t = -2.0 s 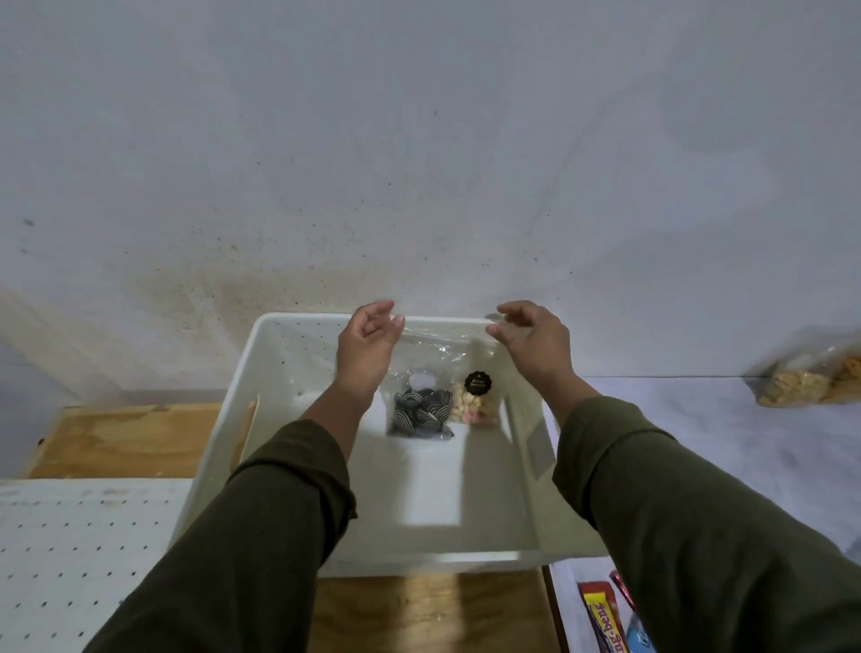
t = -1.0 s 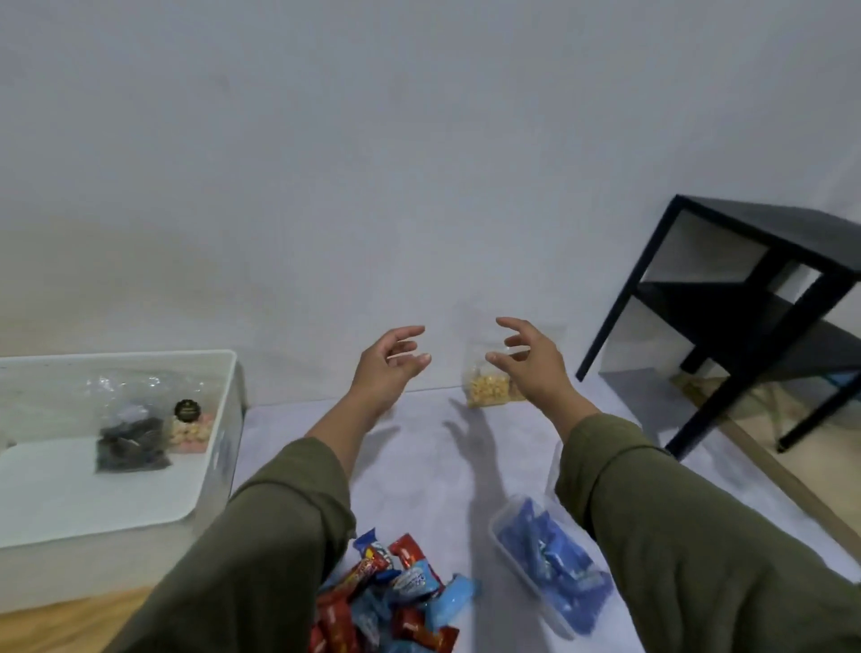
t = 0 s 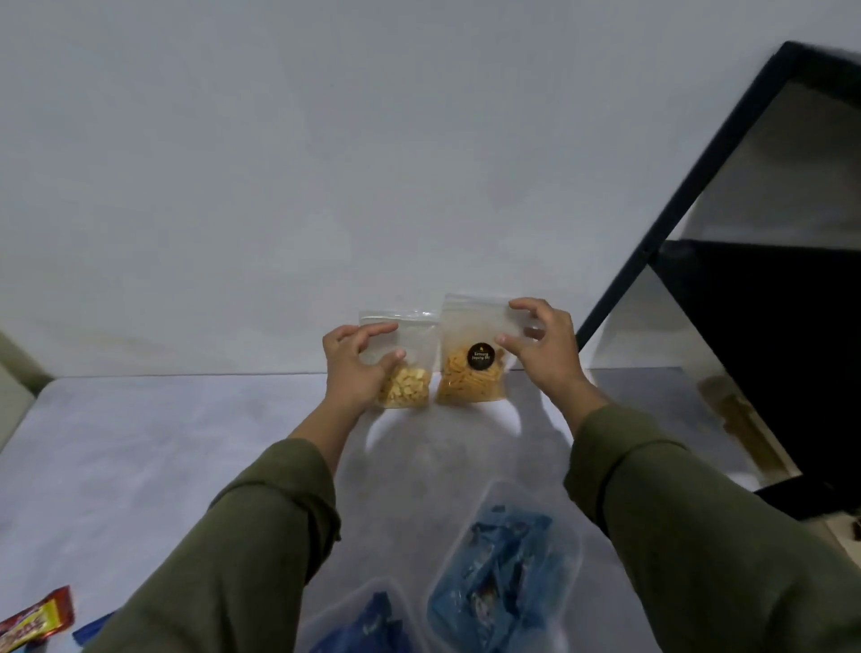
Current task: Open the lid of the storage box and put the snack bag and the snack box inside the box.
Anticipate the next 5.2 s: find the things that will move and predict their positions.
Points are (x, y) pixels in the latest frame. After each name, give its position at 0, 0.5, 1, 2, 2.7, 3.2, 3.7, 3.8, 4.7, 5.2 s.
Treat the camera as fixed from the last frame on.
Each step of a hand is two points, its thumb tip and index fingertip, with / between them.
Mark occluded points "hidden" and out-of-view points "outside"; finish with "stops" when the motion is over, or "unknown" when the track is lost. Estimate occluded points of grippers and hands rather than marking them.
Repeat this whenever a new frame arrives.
clear bag of pale yellow snacks: (402, 366) (396, 376) (338, 355) outside outside outside outside outside outside hidden
clear bag of orange snacks with black label: (474, 354) (467, 362) (441, 346) outside outside outside outside stops
left hand: (404, 351)/(397, 327) (384, 356)/(391, 336) (315, 330)/(329, 307) outside outside outside outside outside (31, 640)/(50, 447) outside/(375, 514)
right hand: (498, 337)/(506, 305) (486, 340)/(482, 321) (455, 315)/(449, 279) outside outside outside outside outside outside/(257, 529) outside/(530, 625)

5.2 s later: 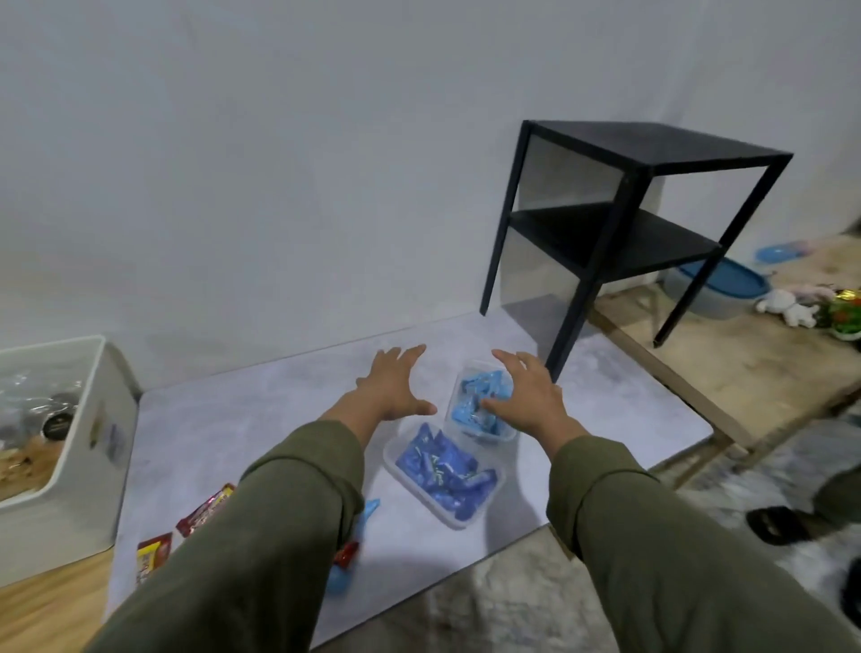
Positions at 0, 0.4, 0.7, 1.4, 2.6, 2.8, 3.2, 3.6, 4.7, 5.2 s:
clear tub of light blue snack packets: (482, 404) (482, 404) (482, 409) (469, 381) (444, 454) (444, 455) (447, 456) (404, 433) outside outside
clear tub of dark blue snack packets: (444, 471) (444, 471) (444, 471) (444, 471) (444, 471) (461, 503) (465, 504) (423, 484) outside outside
left hand: (434, 409)/(419, 343) (483, 414)/(465, 356) (491, 422)/(460, 365) (491, 399)/(441, 345) (490, 457)/(398, 435) (484, 468)/(398, 437) (485, 468)/(402, 432) (441, 454)/(349, 410) outside outside
right hand: (481, 399)/(496, 348) (496, 409)/(511, 368) (495, 411)/(503, 374) (495, 386)/(490, 327) (470, 443)/(450, 396) (468, 448)/(447, 411) (469, 452)/(449, 404) (422, 431)/(406, 372) outside outside

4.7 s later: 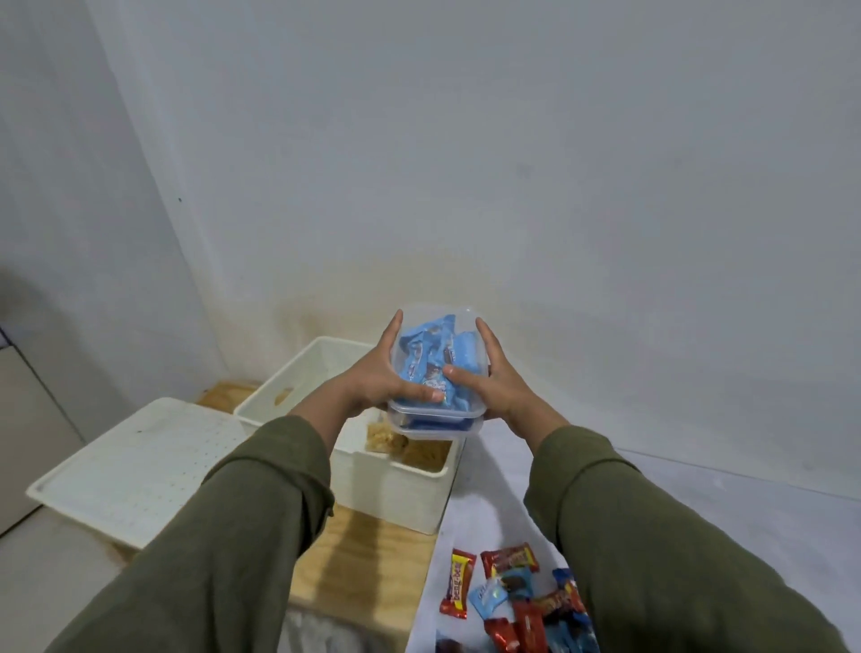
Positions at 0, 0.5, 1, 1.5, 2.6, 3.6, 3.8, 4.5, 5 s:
clear tub of light blue snack packets: (437, 361) (375, 336) (327, 366) (333, 390) (337, 399) stops
clear tub of dark blue snack packets: (436, 424) (372, 389) (322, 415) (327, 437) (334, 432) stops
bunch of red and blue wrapped snacks: (527, 609) (527, 609) (527, 609) (527, 609) (527, 609) (527, 609) (527, 609) (548, 615) (562, 612)
left hand: (442, 397)/(401, 313) (369, 362)/(354, 296) (315, 388)/(319, 335) (322, 415)/(323, 362) (340, 392)/(339, 357) outside/(511, 546) outside/(517, 589) outside/(551, 585) (564, 646)/(561, 593)
right hand: (441, 367)/(475, 320) (371, 340)/(411, 307) (320, 370)/(362, 344) (324, 395)/(361, 366) (349, 372)/(385, 357) outside/(638, 590) outside/(642, 645) outside/(562, 590) (568, 650)/(581, 621)

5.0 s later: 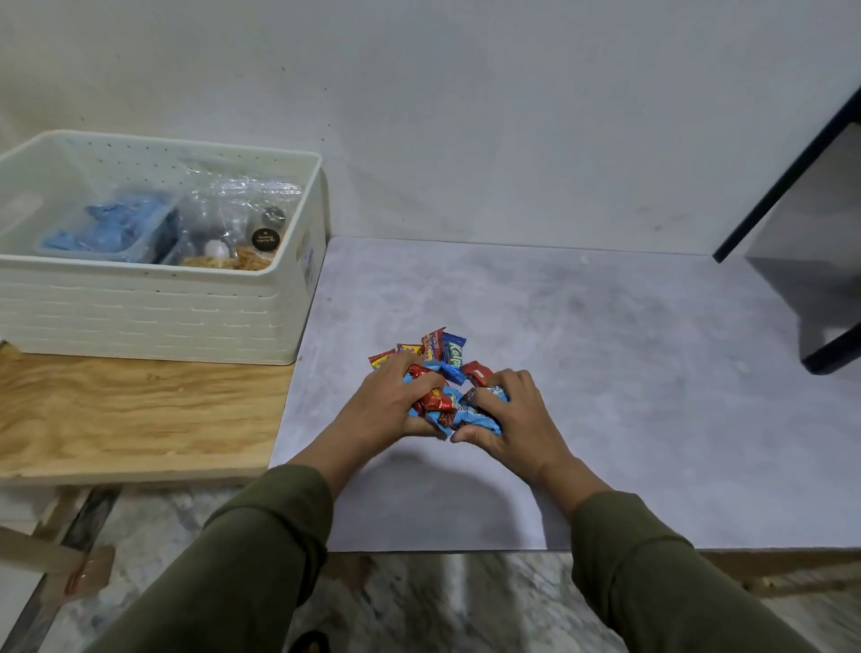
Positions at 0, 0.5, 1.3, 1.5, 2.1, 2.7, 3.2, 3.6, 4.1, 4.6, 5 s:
bunch of red and blue wrapped snacks: (445, 397) (475, 332) (138, 186) (147, 222) (181, 258) stops
pair of red and yellow wrapped snacks: hidden hidden hidden (416, 356) (416, 356) (416, 356) (424, 351) (422, 331) (422, 288) (211, 164) hidden
pair of dark blue and red wrapped snacks: hidden hidden (473, 364) (473, 364) (473, 364) (473, 364) (466, 357) (471, 351) (471, 315) (280, 196) (227, 234)
left hand: (449, 427)/(443, 381) (466, 351)/(472, 307) (139, 211)/(142, 169) (142, 244)/(153, 205) (181, 170)/(196, 157) (439, 410)/(413, 353) (439, 363)/(433, 332) (424, 340)/(416, 341) (405, 287)/(414, 289) (192, 162)/(192, 147) (182, 214)/(192, 206)
right hand: (452, 427)/(465, 401) (489, 351)/(512, 332) (129, 212)/(187, 202) (153, 248)/(196, 235) (237, 198)/(259, 159) (461, 417)/(484, 347) (447, 376)/(452, 326) (451, 357)/(466, 352) (450, 307)/(466, 315) (238, 175)/(272, 188) (182, 223)/(214, 223)

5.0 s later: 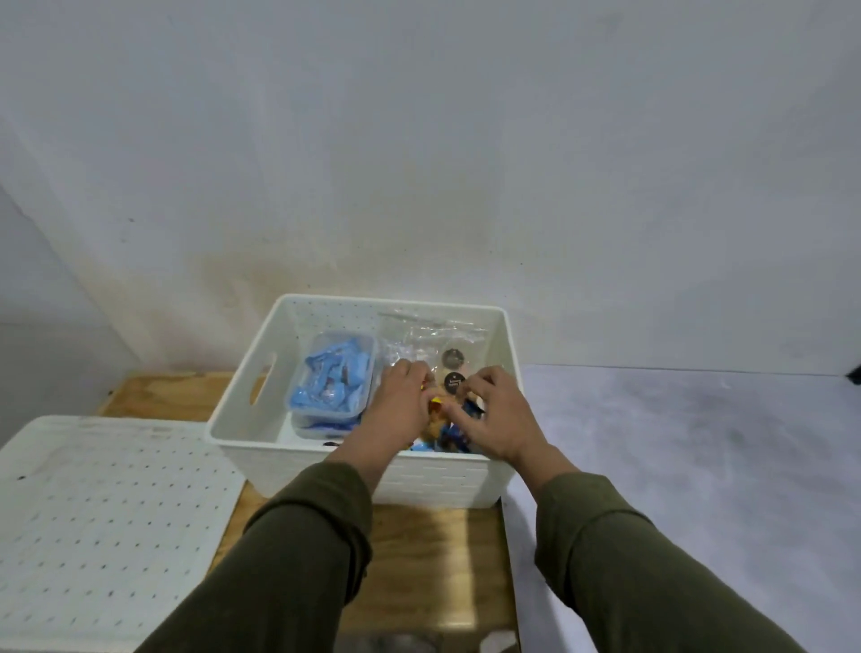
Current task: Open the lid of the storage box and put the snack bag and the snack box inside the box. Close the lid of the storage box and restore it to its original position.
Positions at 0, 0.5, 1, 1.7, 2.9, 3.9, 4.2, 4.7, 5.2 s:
white perforated box lid: (105, 528) (105, 528) (105, 528) (105, 518) (39, 421) (376, 378) (399, 378) stops
left hand: (428, 388)/(429, 376) (331, 382)/(324, 343) (40, 621)/outside (90, 632)/(34, 615) (54, 548)/outside (455, 430)/(355, 410) (472, 426)/(357, 427) (459, 435)/(358, 427) (468, 404)/(428, 382)
right hand: (445, 406)/(460, 399) (384, 407)/(398, 352) (140, 638)/(155, 548) outside/(180, 615) (196, 558)/(224, 518) (501, 450)/(497, 439) (506, 461)/(523, 433) (501, 452)/(477, 410) (537, 404)/(532, 366)

